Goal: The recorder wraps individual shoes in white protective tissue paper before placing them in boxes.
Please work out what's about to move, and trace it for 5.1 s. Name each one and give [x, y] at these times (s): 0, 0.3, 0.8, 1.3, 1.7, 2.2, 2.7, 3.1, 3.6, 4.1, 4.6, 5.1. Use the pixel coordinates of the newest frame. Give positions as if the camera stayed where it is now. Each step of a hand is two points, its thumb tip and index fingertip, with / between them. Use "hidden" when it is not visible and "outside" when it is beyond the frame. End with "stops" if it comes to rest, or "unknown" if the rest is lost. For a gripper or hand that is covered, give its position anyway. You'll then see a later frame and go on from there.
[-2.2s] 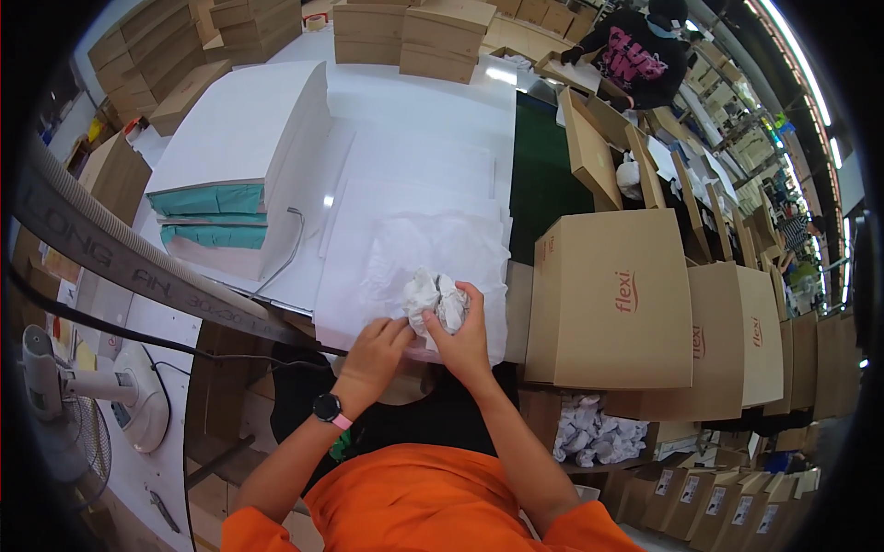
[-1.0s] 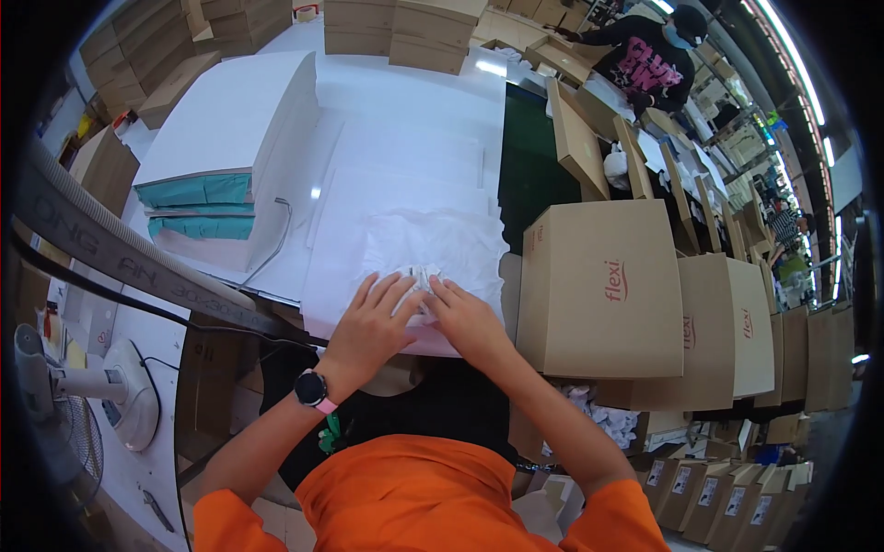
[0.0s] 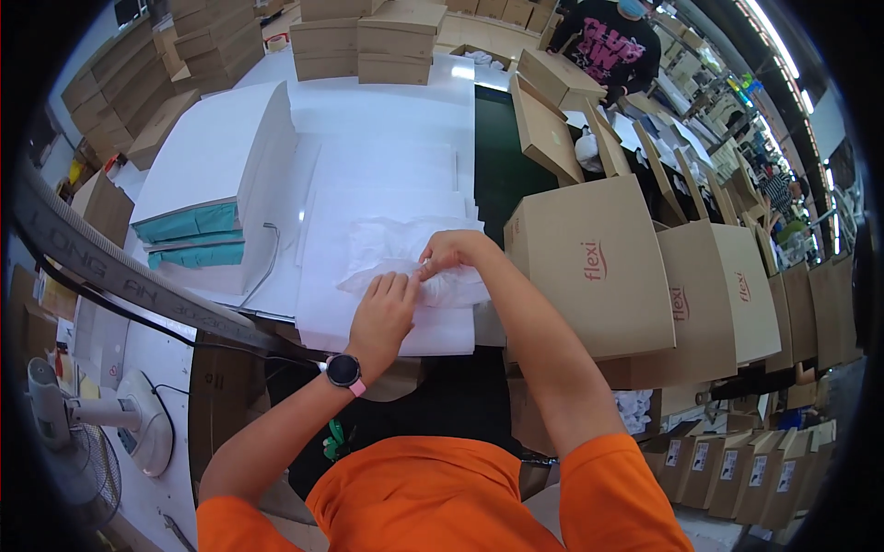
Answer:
wrinkled white tissue sheet: [414, 262] [408, 255] [413, 252] [416, 244] [420, 232] [395, 280] [399, 358] [397, 342] [422, 348] [426, 396] [419, 402] [409, 371]
left hand: [410, 319]/[416, 278] [403, 301]/[410, 269] [402, 273]/[404, 252] [408, 265]/[412, 227] [410, 236]/[409, 217] [388, 289]/[380, 278] [392, 321]/[417, 324] [404, 344]/[423, 336] [437, 408]/[435, 351] [430, 403]/[445, 380] [416, 393]/[439, 371] [401, 367]/[388, 340]
right hand: [418, 287]/[425, 271] [420, 275]/[420, 238] [421, 278]/[418, 257] [420, 250]/[423, 224] [420, 246]/[422, 225] [400, 293]/[403, 290] [446, 383]/[435, 359] [421, 391]/[408, 383] [410, 366]/[427, 324] [444, 380]/[415, 359] [433, 395]/[416, 366] [424, 396]/[425, 363]

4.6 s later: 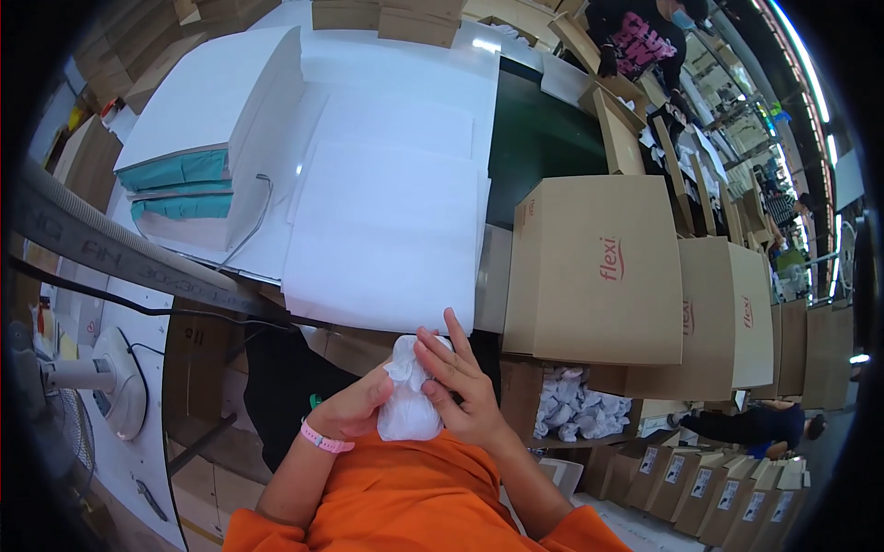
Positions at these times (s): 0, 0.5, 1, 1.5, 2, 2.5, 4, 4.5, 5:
wrinkled white tissue sheet: [410, 391] [402, 354] [399, 408] [401, 404] [403, 397] [402, 402] [381, 395] [384, 346] [685, 218]
left hand: [408, 382]/[434, 357] [394, 351]/[381, 317] [391, 449]/[403, 363] [406, 430]/[413, 366] [404, 410]/[411, 356] [411, 413]/[414, 363] [427, 420]/[415, 348] [330, 353]/[360, 316] [402, 385]/[414, 373]
right hand: [426, 384]/[411, 351] [416, 385]/[419, 346] [417, 434]/[414, 376] [407, 426]/[405, 375] [412, 427]/[407, 364] [415, 413]/[408, 368] [420, 362]/[397, 377] [418, 383]/[424, 321] [463, 362]/[461, 337]

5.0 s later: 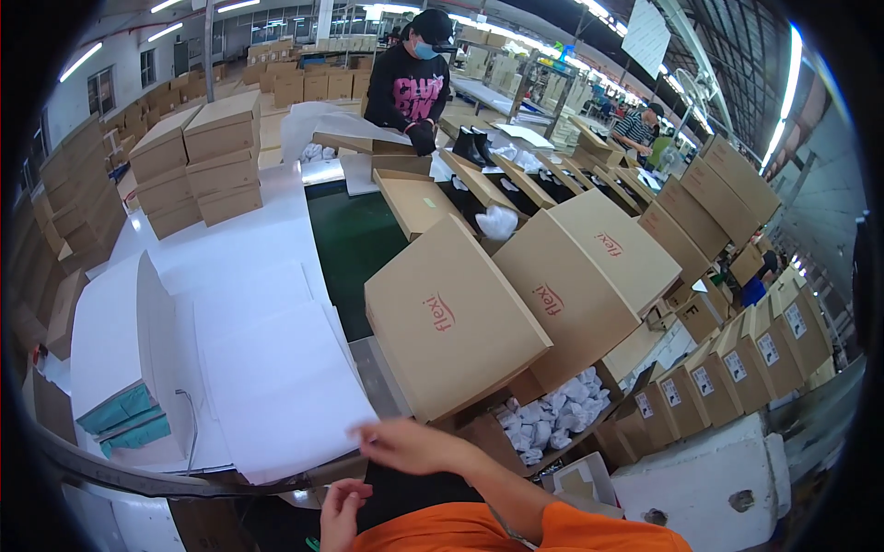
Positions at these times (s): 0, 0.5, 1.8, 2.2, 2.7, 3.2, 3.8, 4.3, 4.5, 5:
wrinkled white tissue sheet: [496, 222] [471, 252] hidden hidden hidden hidden hidden hidden hidden hidden
wrinkled white tissue sheet: hidden hidden [500, 446] [422, 461] [303, 507] [318, 488] [367, 489] [356, 455] [363, 465] [354, 454]
left hand: [354, 494]/[359, 482] [369, 513]/[367, 499] [423, 483]/[421, 466] [420, 489]/[400, 447] [264, 498]/[279, 476] [300, 491]/[295, 462] [330, 477]/[326, 466] [320, 483]/[322, 462] [306, 479]/[325, 457] [320, 484]/[325, 471]
right hand: [375, 455]/[363, 439] [457, 453]/[459, 453] [517, 435]/[517, 431] [439, 461]/[423, 458] [368, 538]/[357, 512] [340, 503]/[337, 482] [365, 450]/[366, 463] [387, 406]/[378, 418] [383, 406]/[369, 417] [361, 366]/[353, 380]

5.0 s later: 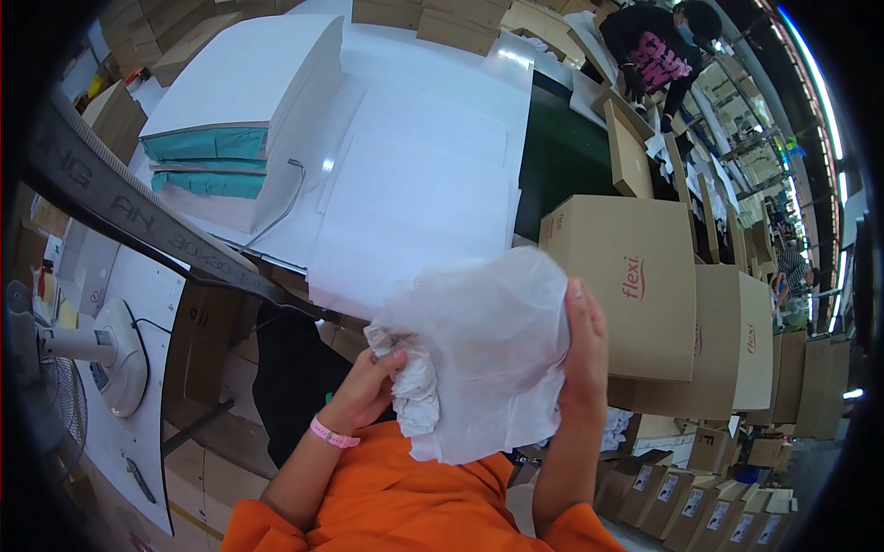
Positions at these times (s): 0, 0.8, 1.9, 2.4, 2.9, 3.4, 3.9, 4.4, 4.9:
wrinkled white tissue sheet: [481, 353] [462, 294] [439, 245] [426, 252] [421, 251] [426, 237] stops
crumpled off-white paper wad: [410, 379] [385, 340] [386, 328] [381, 323] [380, 345] [393, 361] [415, 368] [421, 361] [424, 353]
left hand: [403, 353]/[412, 340] [374, 315]/[363, 291] [372, 308]/[357, 291] [350, 309]/[341, 298] [354, 339]/[367, 332] [379, 338]/[375, 332] [400, 353]/[410, 334] [389, 360]/[404, 349] [397, 358]/[397, 332]
right hand: [579, 283]/[554, 287] [543, 211]/[546, 217] [472, 176]/[484, 177] [427, 257]/[454, 223] [432, 241]/[446, 205] [398, 378]/[406, 324] [450, 365]/[442, 339] [467, 342]/[454, 331] [471, 334]/[470, 320]

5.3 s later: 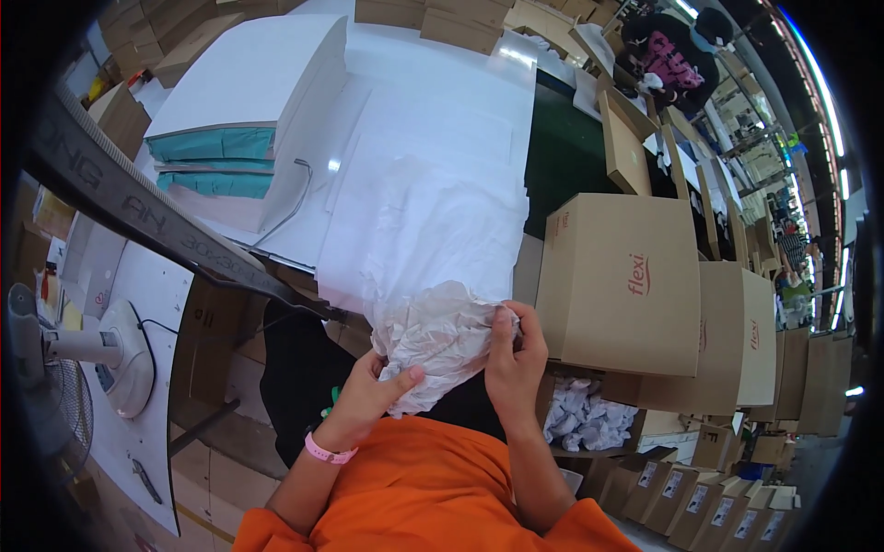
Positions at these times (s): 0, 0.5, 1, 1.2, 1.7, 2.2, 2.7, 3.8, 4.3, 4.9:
crumpled off-white paper wad: [437, 345] [431, 352] [425, 354] [402, 356] [380, 378] [386, 363] hidden hidden hidden hidden
white paper sheet: [246, 72] [246, 72] [246, 72] [246, 72] [269, 57] [280, 56] [451, 242] [453, 409] [464, 382] [443, 395]
left hand: [420, 371]/[416, 345] [402, 370]/[391, 328] [408, 407]/[401, 337] [405, 424]/[402, 340] [364, 409]/[360, 353] [369, 415]/[364, 338] [384, 333]/[418, 319] [471, 443]/[457, 337] [455, 381]/[439, 325] [441, 372]/[439, 327]
right hand: [498, 312]/[496, 311] [510, 304]/[496, 304] [488, 296]/[478, 290] [440, 301]/[427, 273] [284, 98]/[286, 76] [392, 40]/[396, 42] [552, 398]/[555, 388] [453, 415]/[450, 376] [512, 388]/[492, 333] [454, 375]/[450, 345]

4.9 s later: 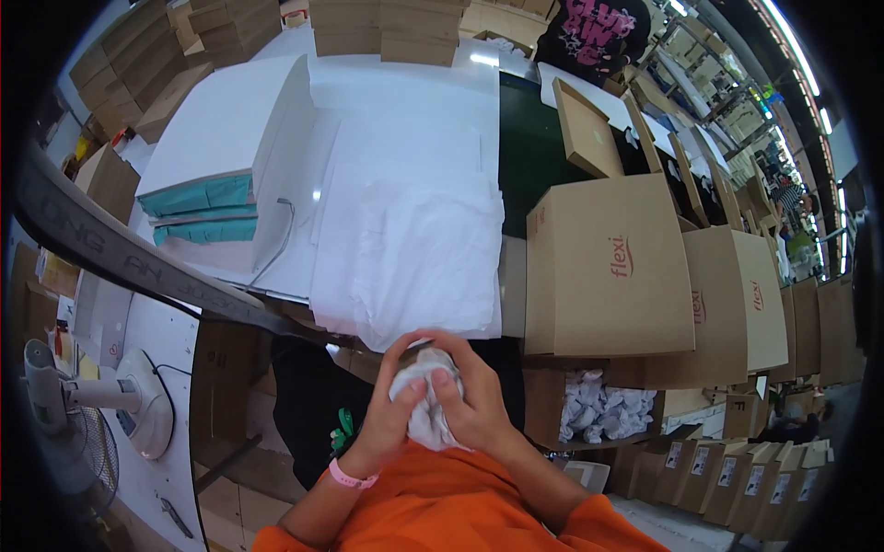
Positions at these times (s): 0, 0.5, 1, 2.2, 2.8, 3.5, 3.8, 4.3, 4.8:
wrinkled white tissue sheet: [425, 262] [425, 262] [420, 260] [423, 257] [425, 248] [426, 253] [430, 249] stops
white paper sheet: [428, 400] [438, 374] [445, 276] [414, 276] [421, 272] [430, 266] [437, 263] [444, 260] hidden
left hand: [422, 379]/[419, 338] [397, 338]/[429, 340] [369, 298]/[352, 288] [395, 328]/[391, 321] [408, 304]/[415, 269] [412, 304]/[421, 291] [413, 283]/[420, 278] [414, 314]/[424, 279] [418, 300]/[426, 272]
right hand: [433, 380]/[427, 352] [449, 405]/[446, 334] [442, 287]/[463, 260] [437, 308]/[417, 276] [429, 311]/[430, 268] [441, 313]/[434, 289] [426, 302]/[436, 285] [431, 284]/[441, 269] [440, 302]/[440, 267]

